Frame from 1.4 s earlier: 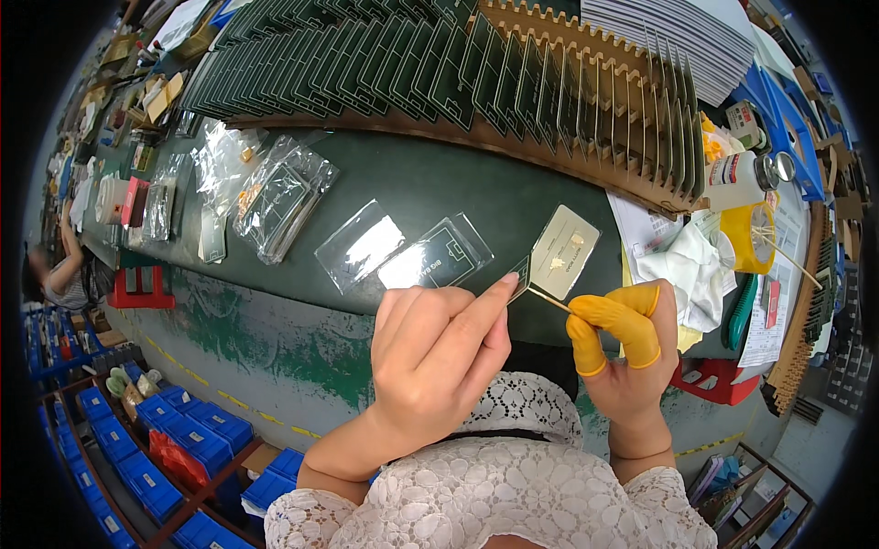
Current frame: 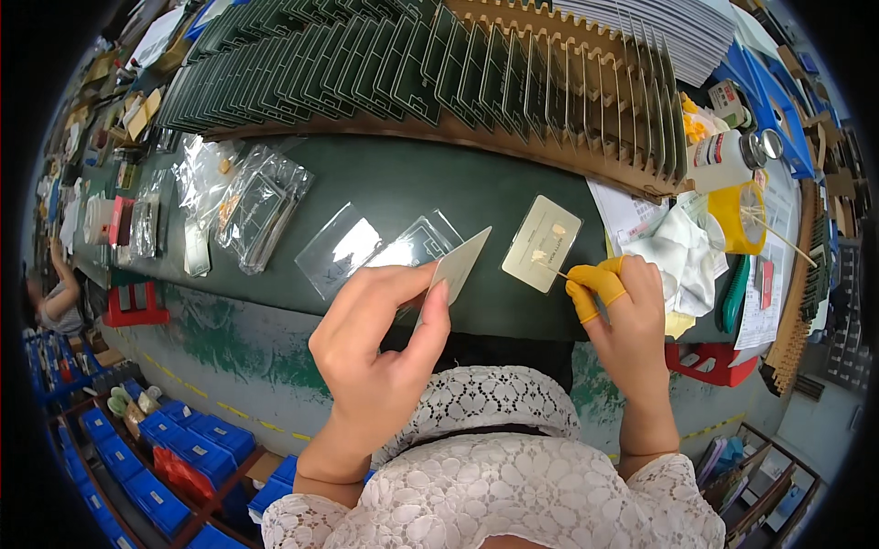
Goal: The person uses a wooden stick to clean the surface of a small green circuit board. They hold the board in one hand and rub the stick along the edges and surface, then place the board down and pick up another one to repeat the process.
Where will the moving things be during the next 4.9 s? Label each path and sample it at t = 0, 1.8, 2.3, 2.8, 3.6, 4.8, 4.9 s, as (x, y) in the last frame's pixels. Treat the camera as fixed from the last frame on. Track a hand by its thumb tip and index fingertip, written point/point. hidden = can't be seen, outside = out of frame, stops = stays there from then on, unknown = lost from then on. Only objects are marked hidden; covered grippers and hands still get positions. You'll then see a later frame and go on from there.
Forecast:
small green board with gold lines and beige back: (455, 269) (480, 278) (477, 279) (477, 277) (477, 279) (470, 281) (469, 281)
thin wooden stick: (558, 272) (528, 310) (527, 312) (524, 312) (529, 311) (518, 310) (531, 306)
left hand: (434, 289)/(430, 269) (462, 310)/(474, 278) (459, 309)/(475, 278) (459, 309)/(474, 277) (459, 310)/(474, 281) (452, 311)/(466, 282) (450, 312)/(463, 281)
right hand: (575, 294)/(584, 275) (536, 331)/(555, 305) (535, 333)/(554, 308) (535, 333)/(553, 309) (535, 332)/(552, 308) (532, 328)/(547, 309) (536, 329)/(556, 307)

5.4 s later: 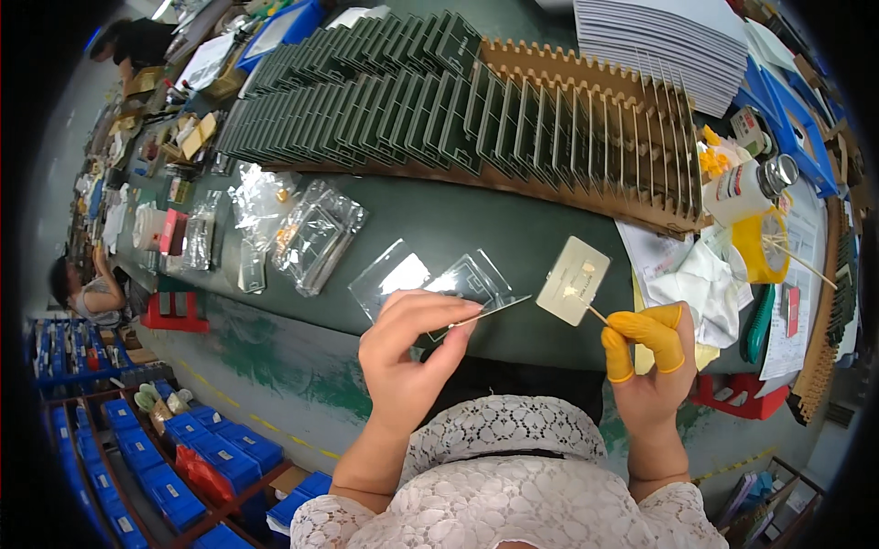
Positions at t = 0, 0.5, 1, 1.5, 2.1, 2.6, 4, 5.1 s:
small green board with gold lines and beige back: (481, 314) (466, 310) (452, 312) (460, 309) (498, 316) (494, 311) stops
thin wooden stick: (600, 317) (604, 304) (592, 306) (586, 304) (553, 358) hidden (536, 363) (519, 370)
left hand: (465, 326)/(468, 309) (456, 327)/(444, 313) (442, 322)/(425, 309) (449, 320)/(429, 310) (486, 335)/(470, 333) (491, 335)/(471, 336) (491, 336)/(463, 340) (493, 333)/(462, 341)
right hand: (600, 334)/(616, 318) (610, 326)/(624, 312) (605, 329)/(615, 312) (597, 328)/(607, 309) (557, 377)/(576, 356) unknown

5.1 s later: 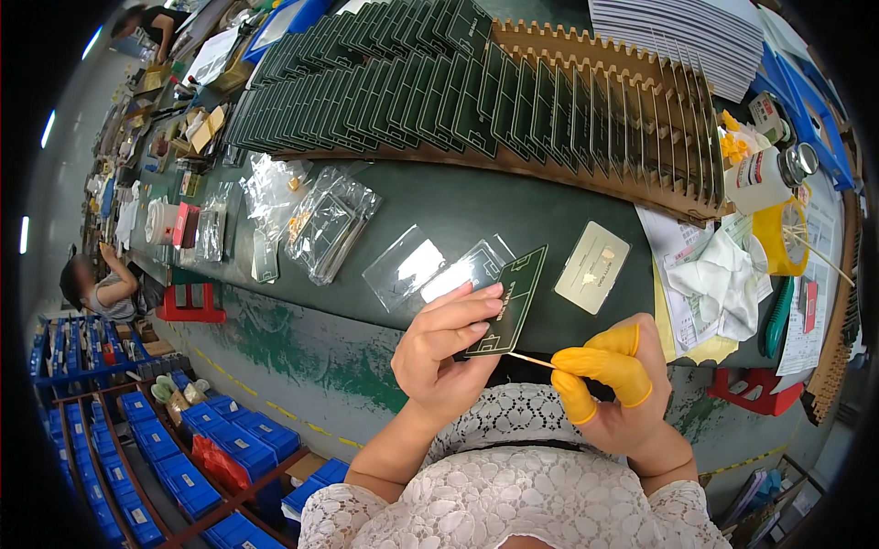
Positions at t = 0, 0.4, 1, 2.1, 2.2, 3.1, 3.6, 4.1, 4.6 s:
thin wooden stick: (536, 361) (536, 358) (536, 356) (609, 297) (611, 302) (567, 340) stops
left hand: (509, 322)/(477, 330) (507, 321)/(475, 328) (497, 315)/(473, 324) (482, 322)/(476, 328) (488, 324)/(486, 330) (505, 330)/(492, 332) (490, 328)/(488, 336) (502, 331)/(489, 331) (502, 332)/(489, 333)
right hand: (544, 380)/(558, 355) (545, 381)/(559, 356) (550, 375)/(562, 355) (618, 317)/(628, 300) (617, 324)/(631, 308) (574, 360)/(591, 339) (570, 360)/(589, 342) stops

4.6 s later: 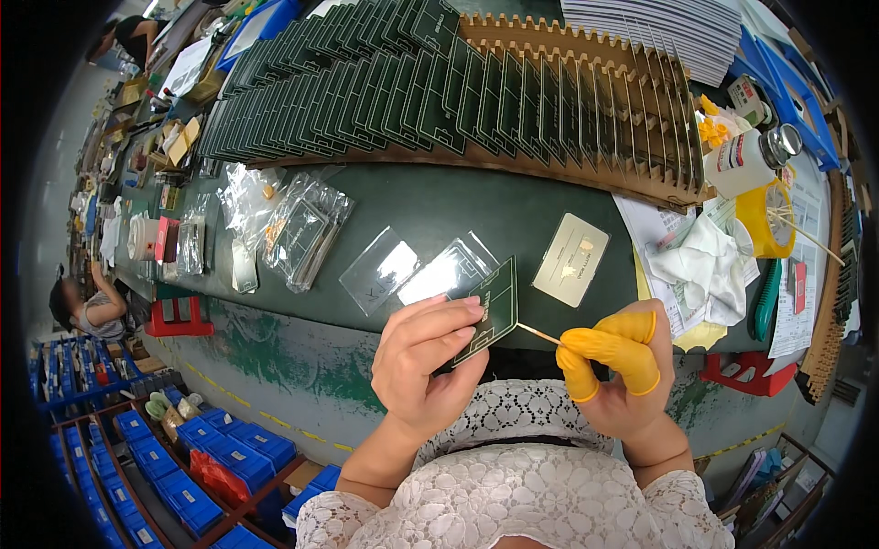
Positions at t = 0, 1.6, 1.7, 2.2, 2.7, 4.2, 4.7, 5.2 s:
small green board with gold lines and beige back: (486, 312) hidden hidden (483, 309) (483, 309) (481, 280) (485, 281) (487, 285)
thin wooden stick: (543, 335) (544, 334) (540, 336) (545, 333) (538, 336) (621, 279) stops
right hand: (548, 357)/(565, 337) (550, 356)/(563, 338) (549, 356)/(562, 338) (548, 356)/(563, 336) (543, 359)/(557, 339) (616, 291)/(628, 280) stops

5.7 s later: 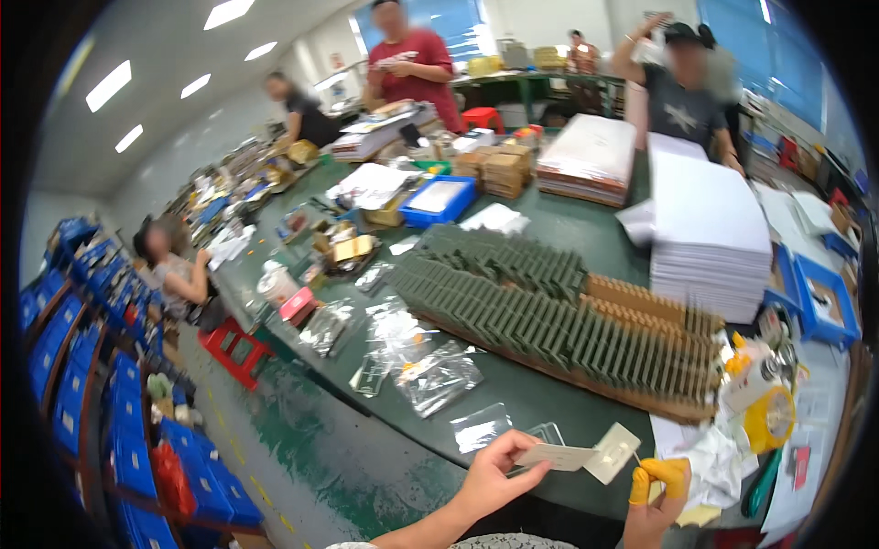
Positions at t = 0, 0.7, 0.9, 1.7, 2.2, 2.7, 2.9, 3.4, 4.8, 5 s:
small green board with gold lines and beige back: (556, 457) (540, 459) (542, 460) (548, 460) (537, 455) (535, 459) (535, 460) (537, 459) (527, 447) (528, 448)
thin wooden stick: (639, 463) (618, 464) (625, 464) (640, 457) (643, 468) (636, 473) (634, 474) (624, 477) (609, 470) (610, 470)
left hand: (543, 469)/(533, 457) (532, 470)/(515, 457) (533, 471)/(522, 458) (543, 470)/(533, 458) (524, 470)/(517, 457) (524, 469)/(514, 459) (524, 470)/(515, 460) (525, 471)/(517, 461) (519, 459)/(506, 452) (520, 459)/(507, 453)
right hand: (629, 473)/(642, 467) (613, 478)/(629, 468) (619, 478)/(633, 470) (635, 476)/(646, 472) (634, 484)/(649, 477) (628, 487)/(643, 478) (627, 489)/(641, 480) (619, 489)/(634, 481) (616, 487)/(625, 475) (616, 486)/(626, 474)

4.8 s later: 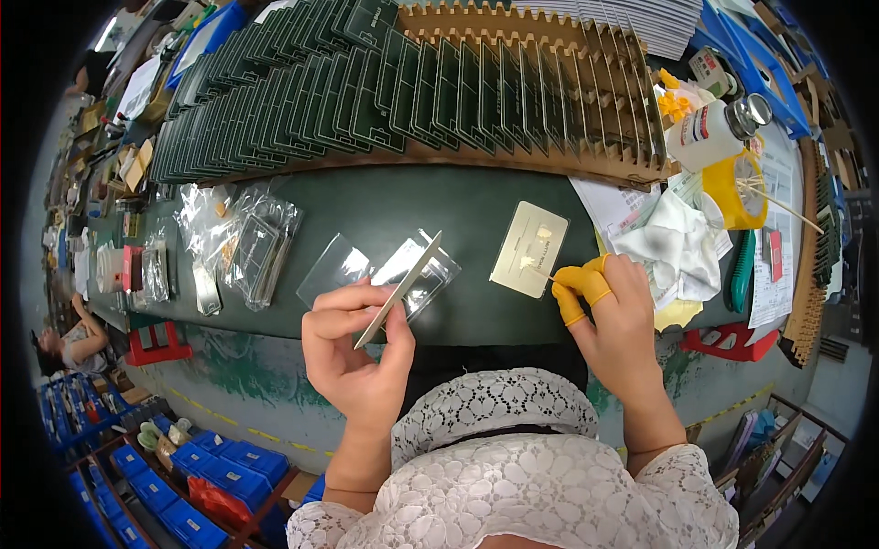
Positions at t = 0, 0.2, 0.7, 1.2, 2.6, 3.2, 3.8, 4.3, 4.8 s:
small green board with gold lines and beige back: (401, 288) (403, 289) (443, 299) (449, 307) hidden (447, 309) stops
thin wooden stick: (545, 274) (546, 274) (536, 312) (485, 349) (479, 346) (485, 338) (485, 334) (486, 329) (491, 329)
left hand: (401, 307)/(370, 314) (403, 306)/(372, 316) (437, 318)/(412, 323) (445, 326)/(418, 331) unknown
right hand: (562, 296)/(571, 279) (562, 296)/(572, 278) (545, 330)/(559, 311) (502, 368)/(503, 350) (495, 365)/(496, 345) (501, 355)/(504, 340) (499, 353)/(504, 333) (502, 348)/(508, 330) (502, 351)/(511, 329)

